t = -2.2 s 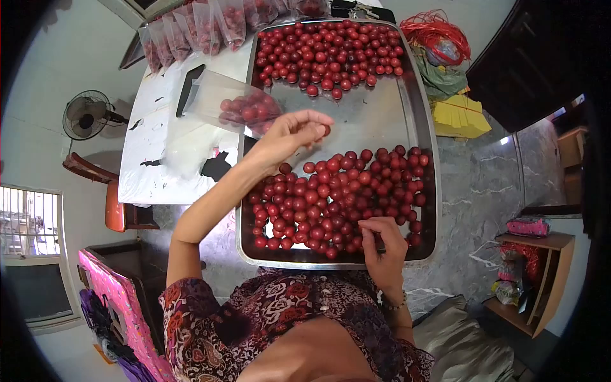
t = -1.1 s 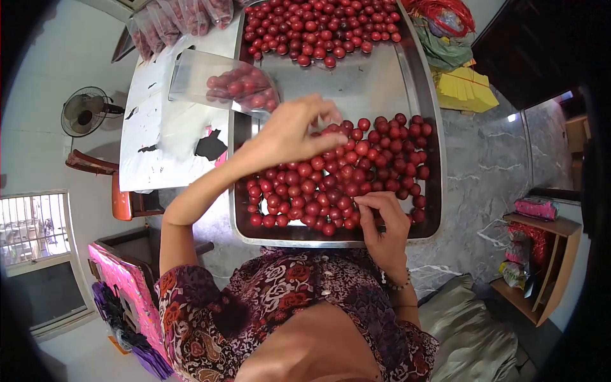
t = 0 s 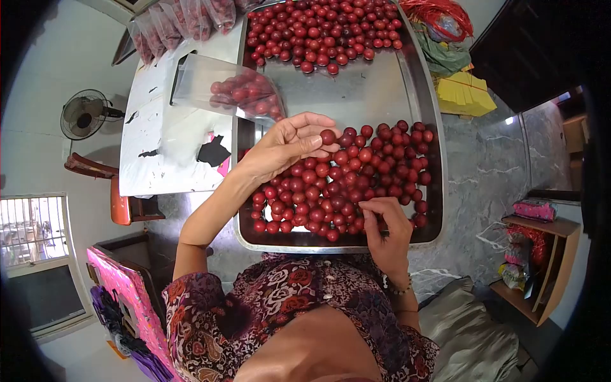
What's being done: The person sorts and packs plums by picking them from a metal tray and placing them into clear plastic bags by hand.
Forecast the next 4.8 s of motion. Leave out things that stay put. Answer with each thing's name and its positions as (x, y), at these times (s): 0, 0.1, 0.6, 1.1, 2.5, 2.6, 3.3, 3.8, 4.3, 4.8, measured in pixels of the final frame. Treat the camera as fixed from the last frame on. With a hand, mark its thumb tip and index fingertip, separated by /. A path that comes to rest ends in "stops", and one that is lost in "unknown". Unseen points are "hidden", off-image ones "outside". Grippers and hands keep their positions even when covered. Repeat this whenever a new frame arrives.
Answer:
dark red plum: (327, 138) (327, 136) (325, 131) (321, 130) (306, 133) (301, 131) (246, 93) (218, 76) hidden hidden
left hand: (320, 138)/(332, 127) (317, 136)/(333, 126) (308, 125)/(332, 120) (304, 125)/(325, 116) (290, 127)/(308, 116) (285, 126)/(304, 120) (183, 76)/(193, 68) (193, 83)/(224, 69) (167, 85)/(181, 71) (307, 187)/(307, 166)

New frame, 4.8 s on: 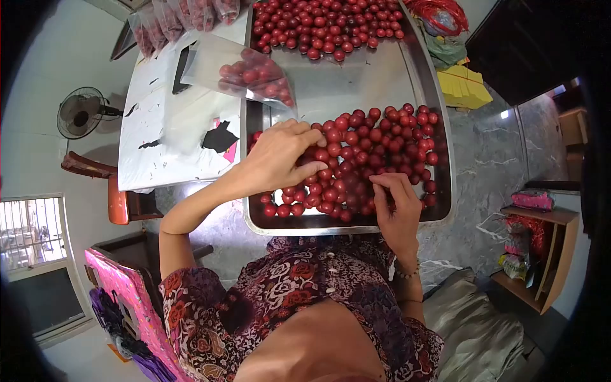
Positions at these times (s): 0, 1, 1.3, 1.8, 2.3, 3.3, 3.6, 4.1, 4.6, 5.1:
bright red plum: hidden (309, 130) (302, 125) (304, 126) (296, 127) (182, 76) (192, 58) hidden hidden hidden
left hand: (319, 165)/(319, 144) (298, 123)/(316, 117) (285, 118)/(305, 111) (285, 117)/(310, 108) (302, 142)/(297, 110) (190, 84)/(185, 63) (188, 58)/(203, 50) (232, 43)/(240, 54) (209, 57)/(218, 45) (204, 68)/(194, 65)

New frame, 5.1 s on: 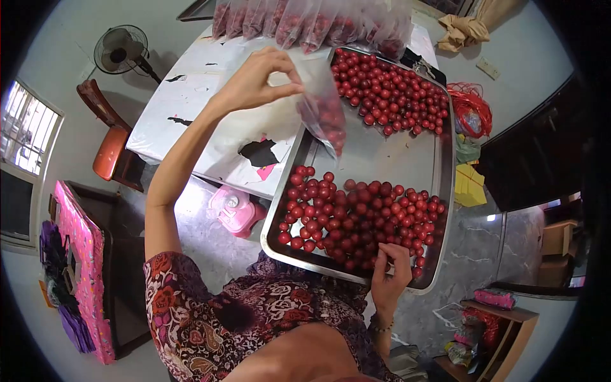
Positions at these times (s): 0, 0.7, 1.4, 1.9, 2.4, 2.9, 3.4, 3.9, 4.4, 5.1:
clear plastic bag of plums: (319, 103) (351, 118) (361, 103) (359, 103) (368, 97) (360, 99) (357, 109) (369, 99) (372, 95) (360, 95)
left hand: (299, 91)/(291, 82) (385, 92)/(374, 83) (358, 46)/(364, 39) (361, 79)/(368, 77) (356, 72)/(357, 75) (348, 79)/(350, 80) (354, 81)/(354, 75) (340, 141)/(338, 113) (334, 132)/(339, 114) (314, 102)/(356, 115)
right hand: (382, 252)/(383, 245) (379, 126)/(388, 116) (377, 103)/(383, 104) (376, 99)/(378, 100) (411, 92)/(410, 96) (394, 88)/(395, 90) (373, 82)/(382, 81) (392, 49)/(404, 53) (407, 46)/(418, 49) (360, 62)/(373, 41)

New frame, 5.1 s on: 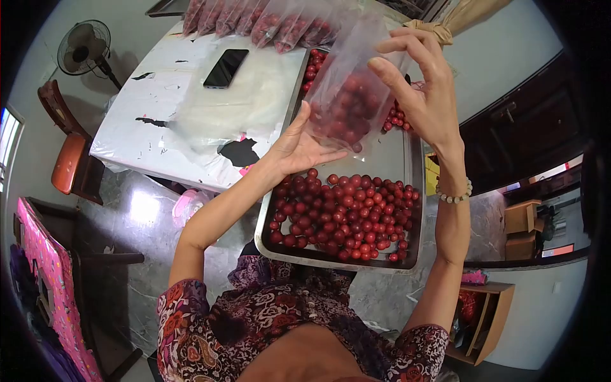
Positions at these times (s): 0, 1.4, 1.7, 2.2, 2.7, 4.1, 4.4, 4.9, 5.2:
clear plastic bag of plums: (351, 94) (313, 108) (308, 99) (286, 97) (292, 101) stops
red plum: hidden hidden hidden hidden (280, 190) (276, 191) (279, 187) (275, 163) (280, 162)
left hand: (304, 100)/(338, 113) (320, 129)/(297, 88) (313, 130)/(297, 93) (302, 120)/(287, 95) (298, 127)/(285, 103) (280, 195)/(280, 183) (282, 193)/(284, 180) (265, 157)/(279, 149) (271, 156)/(285, 147)
right hand: (375, 65)/(385, 48) (307, 70)/(315, 67) (280, 83)/(291, 79) (313, 99)/(319, 84) (385, 212)/(387, 204) (381, 240)/(385, 235) stops

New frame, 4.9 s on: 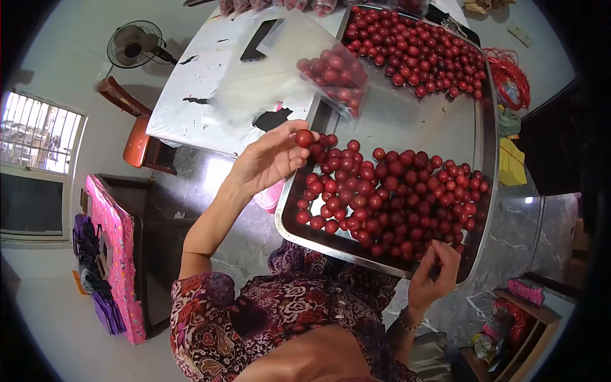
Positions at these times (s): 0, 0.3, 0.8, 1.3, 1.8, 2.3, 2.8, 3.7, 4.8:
red plum: (304, 138) (307, 136) (308, 135) (331, 117) hidden hidden hidden hidden hidden
left hand: (284, 132)/(306, 121) (289, 131)/(309, 119) (292, 129)/(314, 118) (331, 124)/(343, 110) (391, 26)/(391, 17) (373, 41)/(373, 39) (373, 40)/(371, 40) (310, 163)/(321, 144) (316, 120)/(336, 116)
right hand: (430, 248)/(435, 242) (430, 248)/(434, 242) (419, 249)/(420, 244) stops

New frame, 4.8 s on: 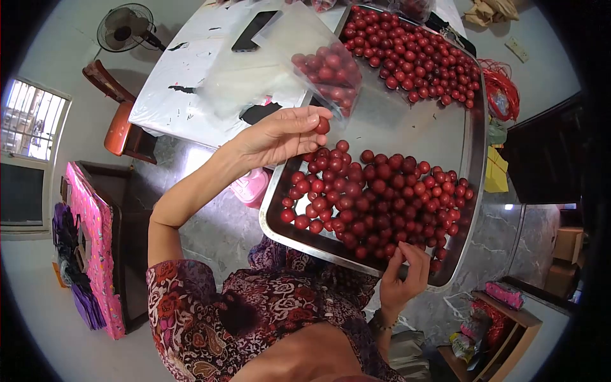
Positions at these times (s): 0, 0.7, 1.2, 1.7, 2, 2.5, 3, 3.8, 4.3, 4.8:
red plum: (322, 125) (327, 128) (325, 129) (321, 134) (332, 139) (363, 204) (361, 224) (360, 216) (358, 214) (268, 83)
left hand: (310, 117)/(329, 115) (321, 129)/(334, 118) (324, 143)/(332, 123) (323, 141)/(326, 132) (331, 154)/(338, 134) (356, 215)/(366, 197) (355, 235)/(371, 218) (354, 229)/(362, 207) (349, 225)/(358, 206) (267, 87)/(276, 68)
right hand: (399, 248)/(402, 243) (399, 249)/(403, 244) (400, 250)/(403, 244) (400, 249)/(402, 244) (399, 250)/(403, 243) (373, 237)/(383, 223) (365, 226)/(372, 217) (369, 226)/(372, 213) (371, 227)/(371, 216) (395, 247)/(395, 239)

